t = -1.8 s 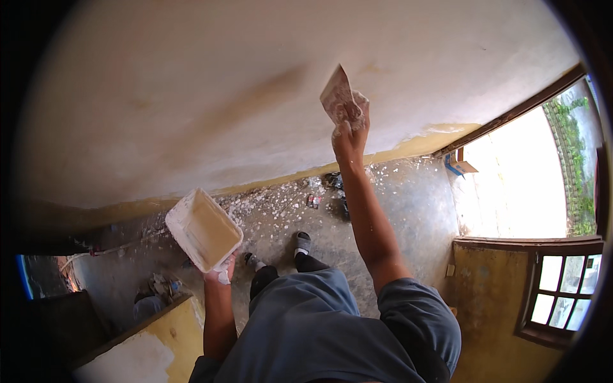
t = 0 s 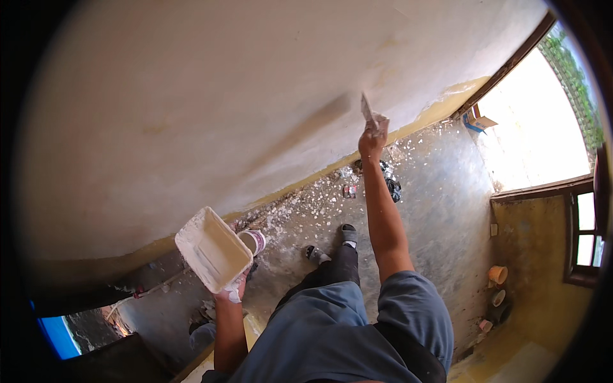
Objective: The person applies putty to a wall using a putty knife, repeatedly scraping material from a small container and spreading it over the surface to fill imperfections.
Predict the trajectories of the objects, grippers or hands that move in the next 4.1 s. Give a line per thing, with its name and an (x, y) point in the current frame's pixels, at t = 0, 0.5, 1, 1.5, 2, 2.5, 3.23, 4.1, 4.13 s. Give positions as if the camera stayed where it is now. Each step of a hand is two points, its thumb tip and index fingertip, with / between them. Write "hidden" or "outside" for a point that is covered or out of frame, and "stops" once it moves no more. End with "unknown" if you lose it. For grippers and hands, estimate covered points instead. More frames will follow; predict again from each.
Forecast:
wide reddish putty knife: (368, 111) (380, 109) (390, 67) (391, 71) (376, 58) (404, 50) (387, 52) hidden hidden
white rectangular putty container: hidden hidden (221, 244) (221, 244) (222, 244) (222, 245) hidden (217, 255) (217, 256)
right hand: (371, 122)/(372, 116) (381, 113)/(388, 107) (382, 79)/(394, 71) (393, 66)/(400, 66) (369, 76)/(373, 67) (404, 43)/(410, 40) (380, 70)/(388, 57) outside outside

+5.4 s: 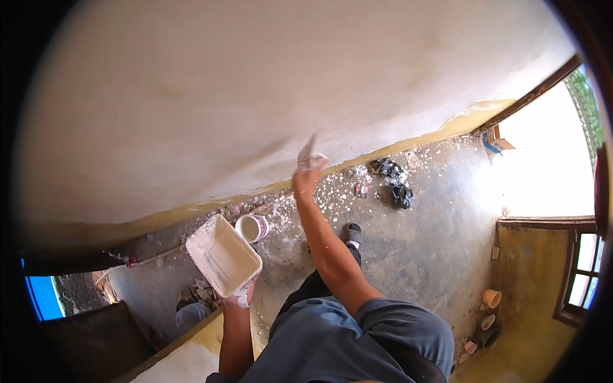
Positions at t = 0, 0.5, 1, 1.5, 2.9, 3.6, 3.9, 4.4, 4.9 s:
wide reddish putty knife: (308, 151) (340, 112) (346, 98) (348, 120) (355, 58) (422, 11) (388, 81) (374, 117) (326, 152)
right hand: (306, 154)/(309, 141) (342, 110)/(356, 108) (311, 120)/(323, 109) (353, 117)/(362, 115) (344, 89)/(341, 74) (414, 45)/(416, 24) (377, 101)/(378, 90) (357, 129)/(370, 122) (325, 156)/(334, 153)

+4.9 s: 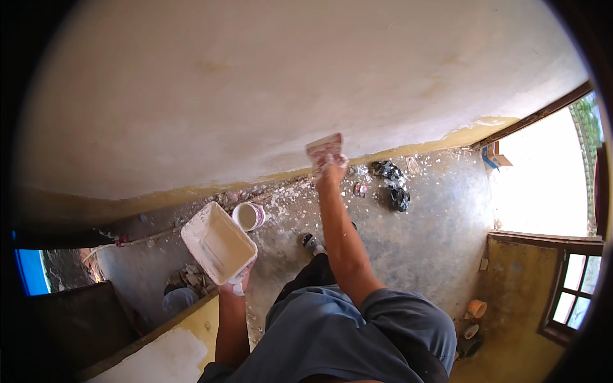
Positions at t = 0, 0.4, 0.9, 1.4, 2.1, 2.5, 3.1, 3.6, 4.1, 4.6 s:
wide reddish putty knife: (326, 150) (334, 122) (333, 165) (385, 143) (415, 133) (348, 152) (349, 153) (334, 168) (381, 149) (426, 125)
white rectangular putty container: (218, 242) (219, 246) (260, 199) (320, 161) (315, 149) (329, 156) (330, 157) (336, 160) (340, 158) (311, 176)
left hand: (206, 260)/(219, 235) (206, 260)/(221, 237) (232, 211)/(252, 187) (284, 160)/(307, 142) (284, 157)/(302, 138) (300, 154)/(323, 135) (299, 154)/(328, 136) (306, 157)/(325, 143) (306, 158)/(332, 139) (285, 182)/(305, 161)
right hand: (324, 154)/(333, 152) (330, 133)/(340, 128) (349, 176)/(350, 167) (402, 169)/(399, 156) (430, 150)/(424, 134) (362, 140)/(360, 113) (352, 141)/(352, 120) (343, 149)/(343, 131) (396, 132)/(394, 129) (442, 133)/(443, 129)

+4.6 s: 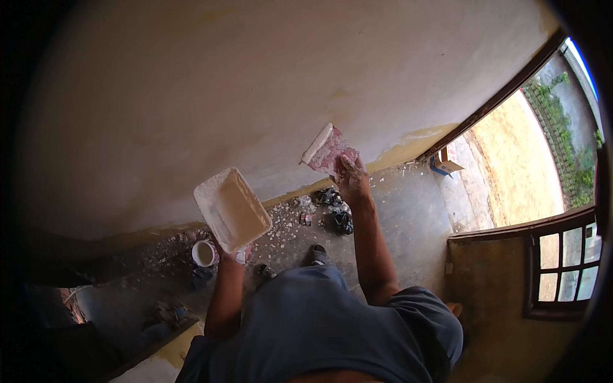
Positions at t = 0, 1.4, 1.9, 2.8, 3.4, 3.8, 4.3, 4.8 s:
wide reddish putty knife: (329, 152) (355, 177) (342, 172) (349, 119) (374, 151) (378, 111) (369, 136) (383, 121)
white rectangular putty container: (232, 210) (227, 247) (250, 250) hidden hidden hidden hidden hidden
left hand: (211, 216)/(226, 198) (215, 252)/(225, 235) (237, 253)/(251, 237) unknown
right hand: (345, 156)/(347, 152) (357, 178)/(361, 175) (343, 173)/(344, 172) (359, 112)/(358, 112) (377, 147)/(379, 144) (385, 116)/(385, 112) (371, 139)/(375, 134) (385, 115)/(386, 116)

